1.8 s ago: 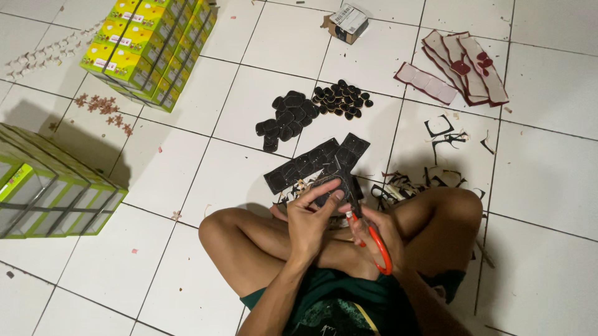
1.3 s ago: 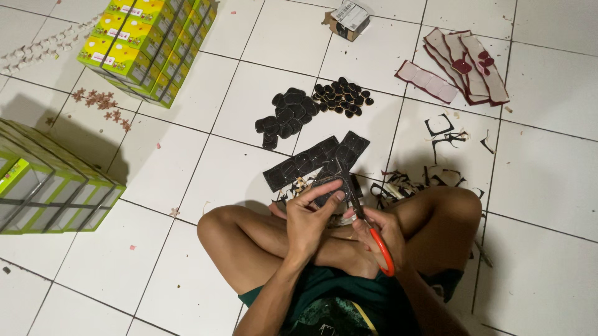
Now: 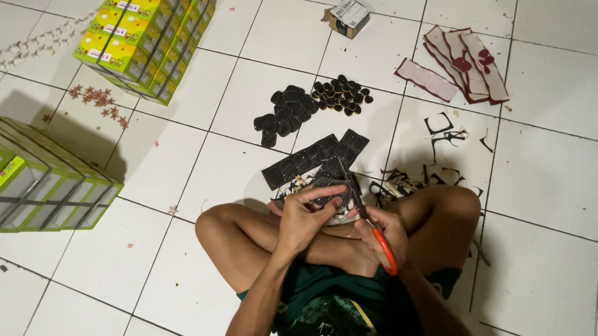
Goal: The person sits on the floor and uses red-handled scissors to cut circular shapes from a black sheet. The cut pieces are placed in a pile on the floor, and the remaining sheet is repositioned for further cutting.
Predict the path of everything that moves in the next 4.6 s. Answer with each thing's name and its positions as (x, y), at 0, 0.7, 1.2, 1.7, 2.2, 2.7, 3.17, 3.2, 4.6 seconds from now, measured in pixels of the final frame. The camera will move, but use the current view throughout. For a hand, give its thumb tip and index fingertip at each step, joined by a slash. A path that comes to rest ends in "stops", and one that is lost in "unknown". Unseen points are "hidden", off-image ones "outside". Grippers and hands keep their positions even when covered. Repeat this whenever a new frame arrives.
black rounded patch: (331, 192) (327, 185) (326, 183) (290, 156) (282, 121) (288, 123) hidden hidden hidden
black square patch with white backing: hidden hidden hidden (336, 203) (336, 203) (337, 204) (338, 192) (339, 191) (324, 184)
left hand: (339, 202)/(344, 187) (330, 199)/(320, 154) (325, 198)/(326, 162) (287, 161)/(282, 146) (278, 120)/(262, 115) (334, 205)/(334, 201) (329, 197)/(330, 194) (328, 197)/(331, 194) (327, 191)/(318, 165)
right hand: (355, 220)/(350, 219) (355, 224)/(352, 223) (355, 228)/(354, 227) (369, 220)/(361, 222) (365, 223)/(358, 232) (364, 218)/(357, 226) (362, 215)/(361, 215) (361, 214)/(362, 212) (348, 224)/(346, 226)

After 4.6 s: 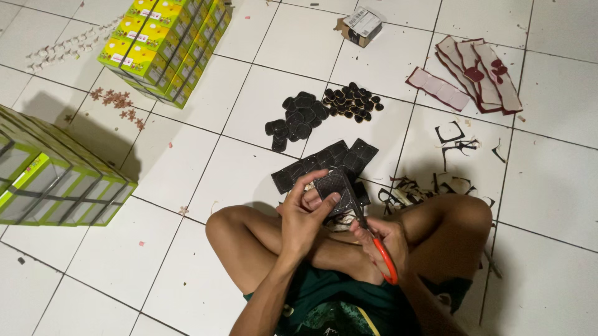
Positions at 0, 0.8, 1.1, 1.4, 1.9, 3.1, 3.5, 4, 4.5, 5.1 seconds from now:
red-handled scissors: (368, 231) (366, 234) (362, 228) (363, 221) (371, 227) (363, 220) (367, 225) (367, 226) (361, 219) (364, 218)
left hand: (336, 196)/(327, 171) (331, 183)/(331, 174) (335, 191)/(334, 174) (341, 194)/(338, 177) (339, 193)/(332, 166) (340, 192)/(337, 178) (339, 194)/(337, 180) (334, 196)/(335, 183) (338, 192)/(334, 177) (340, 194)/(335, 175)
right hand: (356, 230)/(353, 232) (354, 228)/(349, 234) (353, 226)/(347, 222) (357, 223)/(352, 226) (358, 225)/(353, 223) (351, 218)/(343, 214) (353, 220)/(349, 223) (353, 223)/(351, 227) (351, 219)/(344, 210) (352, 216)/(347, 213)

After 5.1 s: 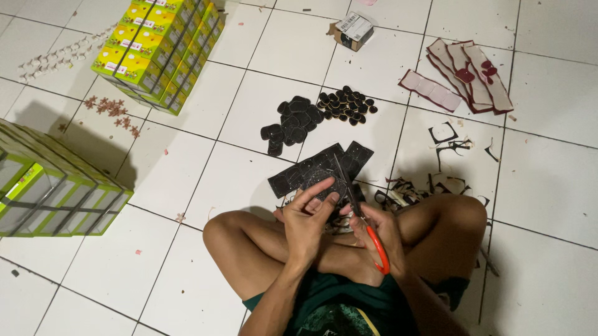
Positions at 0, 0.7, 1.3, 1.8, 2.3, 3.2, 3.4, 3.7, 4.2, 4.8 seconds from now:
red-handled scissors: (361, 219) (382, 217) (358, 228) (359, 227) (363, 228) (366, 233) (365, 232) (366, 227) (359, 225) (367, 231)
black square patch with white backing: (324, 188) (340, 211) (318, 183) (321, 186) (323, 186) (326, 190) (326, 191) (320, 194) (328, 202) (326, 200)
left hand: (337, 196)/(331, 178) (325, 218)/(339, 214) (322, 191)/(323, 186) (325, 193)/(326, 184) (326, 196)/(322, 180) (332, 197)/(324, 201) (332, 199)/(327, 197) (319, 189)/(324, 184) (330, 199)/(331, 184) (332, 201)/(320, 165)
right hand: (349, 218)/(344, 215) (375, 212)/(364, 213) (347, 229)/(339, 219) (346, 230)/(338, 216) (354, 229)/(344, 221) (351, 230)/(348, 233) (352, 230)/(349, 234) (355, 223)/(346, 222) (349, 230)/(347, 226) (353, 230)/(347, 227)

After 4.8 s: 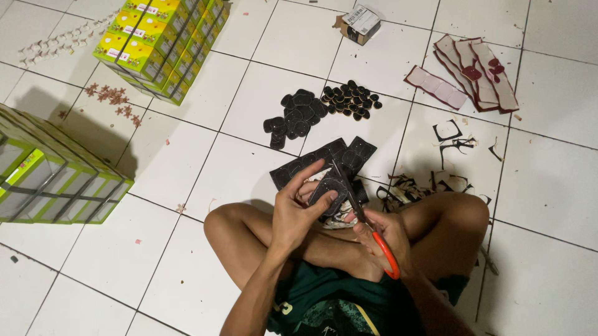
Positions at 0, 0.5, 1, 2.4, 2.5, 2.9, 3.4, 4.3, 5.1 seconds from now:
red-handled scissors: (368, 227) (358, 220) (362, 220) (369, 225) (369, 225) (371, 227) (371, 227) (370, 222) (364, 217)
black square patch with white backing: (329, 194) (326, 185) (328, 189) (332, 197) (332, 196) (329, 191) (323, 185) (286, 113) hidden
left hand: (334, 196)/(323, 160) (331, 186)/(324, 172) (336, 193)/(330, 177) (338, 204)/(341, 188) (338, 204)/(342, 188) (330, 206)/(339, 188) (322, 206)/(337, 190) (294, 110)/(279, 91) (283, 143)/(275, 122)
right hand: (354, 225)/(348, 222) (343, 217)/(341, 216) (349, 218)/(343, 214) (355, 223)/(350, 220) (356, 223)/(350, 220) (356, 225)/(352, 225) (355, 227)/(352, 221) (361, 214)/(361, 222) (357, 212)/(360, 223)

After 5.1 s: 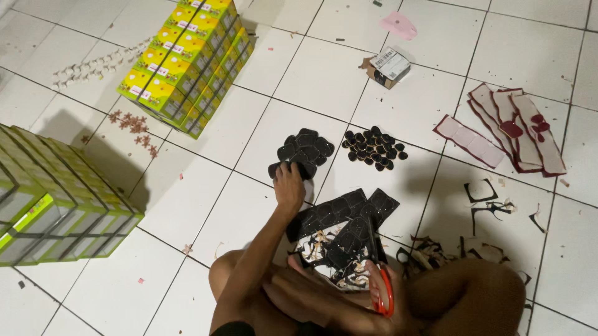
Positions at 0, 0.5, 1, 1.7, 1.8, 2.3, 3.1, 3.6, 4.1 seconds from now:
red-handled scissors: (379, 271) (379, 267) (378, 258) (400, 260) (416, 258) (440, 282) (395, 274) (372, 284) (364, 291)
long black sheet with white backing: (361, 229) (361, 229) (360, 230) (373, 280) (385, 269) (415, 286) (359, 273) (341, 269) (333, 256)
left hand: (299, 182)/(291, 160) (290, 181)/(277, 164) (336, 249)/(328, 232) (343, 264)/(348, 251) (331, 251)/(336, 245) (357, 263)/(361, 245) (347, 253)/(345, 239) (335, 241)/(332, 227) (330, 230)/(327, 214)
right hand: (372, 264)/(374, 277) (369, 261)/(374, 277) (373, 246)/(366, 258) (383, 249)/(385, 245) (395, 251)/(400, 247) (413, 267)/(420, 275) (377, 268)/(379, 266) (356, 282)/(360, 274) (357, 288)/(342, 278)

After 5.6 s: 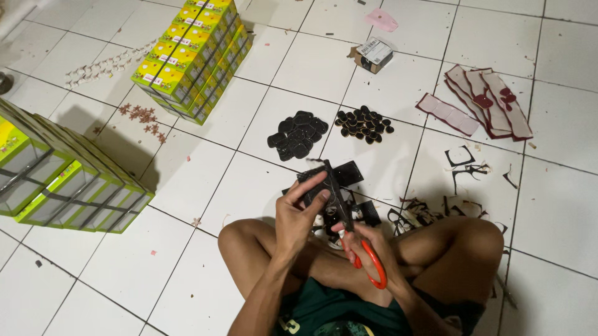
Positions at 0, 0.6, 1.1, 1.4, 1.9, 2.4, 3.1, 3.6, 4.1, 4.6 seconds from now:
red-handled scissors: (356, 238) (359, 238) (363, 237) (369, 231) (365, 232) (370, 236) (374, 236) (376, 240) (365, 234) (365, 237)
long black sheet with white backing: (327, 192) (337, 198) (340, 198) (376, 191) stops
small black square cutout: hidden hidden hidden (327, 203) (334, 210) (335, 209) (339, 208) (337, 203) (335, 198) (335, 205)
left hand: (327, 193)/(326, 175) (338, 204)/(335, 186) (341, 205)/(338, 188) (336, 200)/(338, 192) (342, 207)/(342, 195) (340, 209)/(342, 197) (342, 212)/(348, 201) (337, 213)/(347, 203) (340, 203)/(338, 188) (343, 207)/(341, 194)
right hand: (347, 233)/(335, 232) (353, 229)/(339, 229) (356, 230)/(348, 239) (361, 225)/(351, 228) (354, 231)/(348, 227) (358, 231)/(349, 231) (363, 232)/(354, 230) (361, 238)/(357, 237) (352, 231)/(351, 232) (358, 234)/(345, 223)

